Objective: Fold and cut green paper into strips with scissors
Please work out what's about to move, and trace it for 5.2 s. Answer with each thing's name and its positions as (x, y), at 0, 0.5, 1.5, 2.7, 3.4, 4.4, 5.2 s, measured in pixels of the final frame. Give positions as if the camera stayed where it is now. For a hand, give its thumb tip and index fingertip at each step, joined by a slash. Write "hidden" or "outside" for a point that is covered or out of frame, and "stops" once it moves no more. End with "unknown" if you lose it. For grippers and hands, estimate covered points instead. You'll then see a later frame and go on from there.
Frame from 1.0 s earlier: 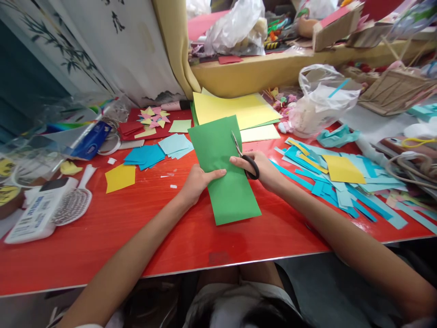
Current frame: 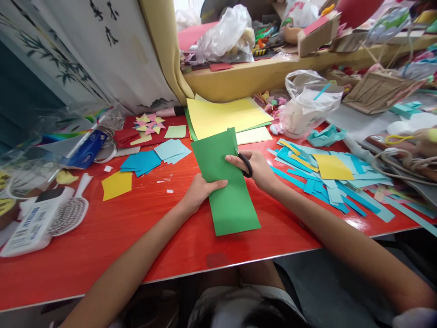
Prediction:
black-handled scissors: (242, 160) (249, 150) hidden hidden (234, 153) stops
large creased green paper sheet: (228, 181) (211, 172) (225, 180) (235, 164) (236, 196) (220, 206) (214, 178)
narrow green paper rectangle: (225, 183) (209, 170) (224, 180) (194, 183) (176, 222) stops
thin folded green paper strip: hidden (239, 151) (239, 141) stops
left hand: (229, 183)/(227, 172) (216, 170)/(214, 163) (210, 163)/(208, 158) (182, 158)/(179, 157) (206, 167)/(210, 156) (196, 157)/(192, 165) (167, 147)/(180, 154)
right hand: (226, 157)/(239, 168) (246, 155)/(248, 146) (231, 152)/(229, 156) (254, 136)/(252, 140) (228, 160)/(226, 164) (225, 162)/(224, 166) (236, 145)/(243, 174)

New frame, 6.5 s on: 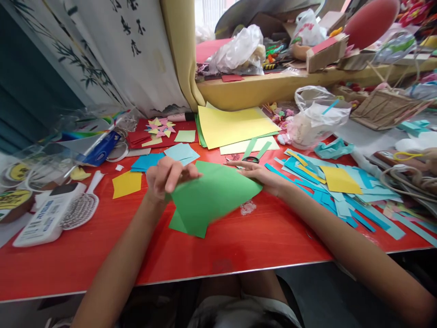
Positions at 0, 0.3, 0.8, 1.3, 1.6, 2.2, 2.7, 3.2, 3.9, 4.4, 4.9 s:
large creased green paper sheet: (212, 192) (218, 229) (217, 252) (224, 244) (224, 245) (226, 250) (228, 250) (246, 241) (240, 238) (240, 245) (237, 244)
left hand: (166, 169)/(160, 185) (209, 166)/(211, 166) (228, 177)/(225, 183) (223, 189)/(224, 190) (225, 185)/(225, 189) (223, 188)/(223, 192) (223, 187)/(222, 192) (209, 179)/(204, 189) (225, 180)/(222, 185) (225, 191)/(222, 192) (226, 189)/(223, 191)
right hand: (236, 173)/(227, 164) (235, 186)/(221, 170) (238, 187)/(222, 169) (231, 190)/(229, 193) (229, 188)/(230, 194) (229, 189)/(230, 196) (228, 191)/(227, 196) (233, 185)/(232, 189) (232, 179)/(227, 184) (230, 187)/(228, 192) (231, 186)/(227, 191)

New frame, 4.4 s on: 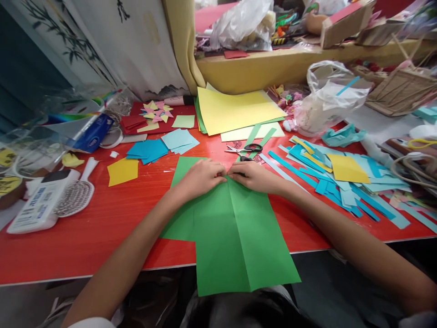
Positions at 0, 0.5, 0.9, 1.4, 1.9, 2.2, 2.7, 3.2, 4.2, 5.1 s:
large creased green paper sheet: (240, 233) (238, 232) (237, 231) (233, 231) (233, 232) (232, 232) (237, 234) (232, 234) (232, 203) (233, 204)
left hand: (227, 179)/(223, 180) (228, 177)/(224, 179) (228, 177)/(225, 178) (229, 177)/(224, 180) (229, 179)/(225, 180) (228, 179)/(225, 179) (231, 187)/(222, 183) (230, 185)/(222, 183) (199, 164)/(196, 165) (199, 166)/(197, 167)

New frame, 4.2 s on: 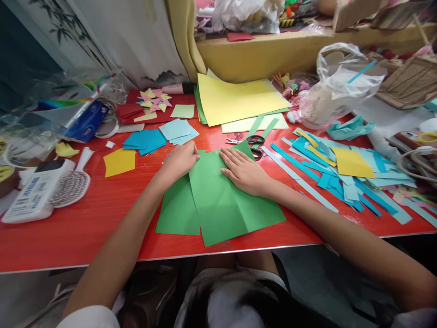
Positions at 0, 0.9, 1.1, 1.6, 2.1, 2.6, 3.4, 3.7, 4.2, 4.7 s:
large creased green paper sheet: (231, 196) (232, 197) (233, 197) (226, 180) (227, 179) (227, 180) (221, 168) (222, 168) (223, 169) (219, 163)
left hand: (198, 156)/(195, 157) (197, 158)/(196, 159) (197, 160)/(195, 160) (195, 140)/(192, 134) (198, 156)/(197, 137) (198, 158)/(201, 141) (196, 152)/(185, 131) (197, 156)/(193, 133) unknown

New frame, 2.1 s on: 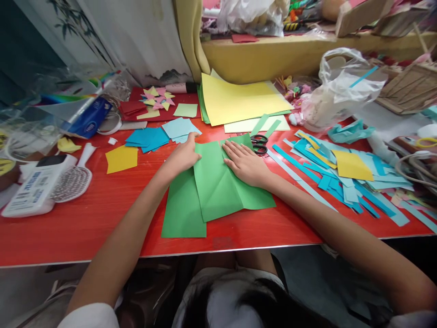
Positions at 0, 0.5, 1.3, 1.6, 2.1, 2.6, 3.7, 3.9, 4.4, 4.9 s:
large creased green paper sheet: (229, 179) (229, 180) (223, 167) (224, 168) (225, 169) (221, 162) stops
left hand: (201, 155)/(199, 136) (200, 157)/(204, 140) (199, 151)/(188, 130) (199, 155)/(196, 131) unknown

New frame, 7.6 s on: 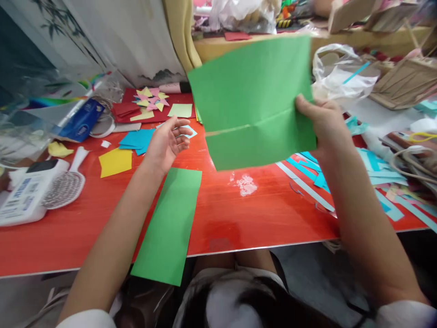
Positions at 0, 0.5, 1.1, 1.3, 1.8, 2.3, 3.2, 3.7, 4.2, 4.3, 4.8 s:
large creased green paper sheet: (253, 105) (237, 228) (235, 227) (235, 228) (236, 227) (235, 228) (231, 203) (228, 187) (227, 183) (228, 181) (231, 177)
narrow green paper rectangle: (170, 224) (170, 224) (170, 224) (170, 224) (170, 224) (170, 224) (169, 232) (158, 214) stops
left hand: (179, 115)/(190, 124) (228, 168)/(227, 167) (227, 170)/(228, 171) (226, 169)/(227, 172) (225, 169)/(226, 172) (225, 169)/(225, 171) (181, 204)/(178, 177) (207, 240)/(216, 218) (220, 228)/(235, 214) (215, 225)/(234, 214) (217, 224)/(235, 213)
right hand: (247, 150)/(243, 141) (230, 175)/(236, 177) (232, 169)/(229, 174) stops

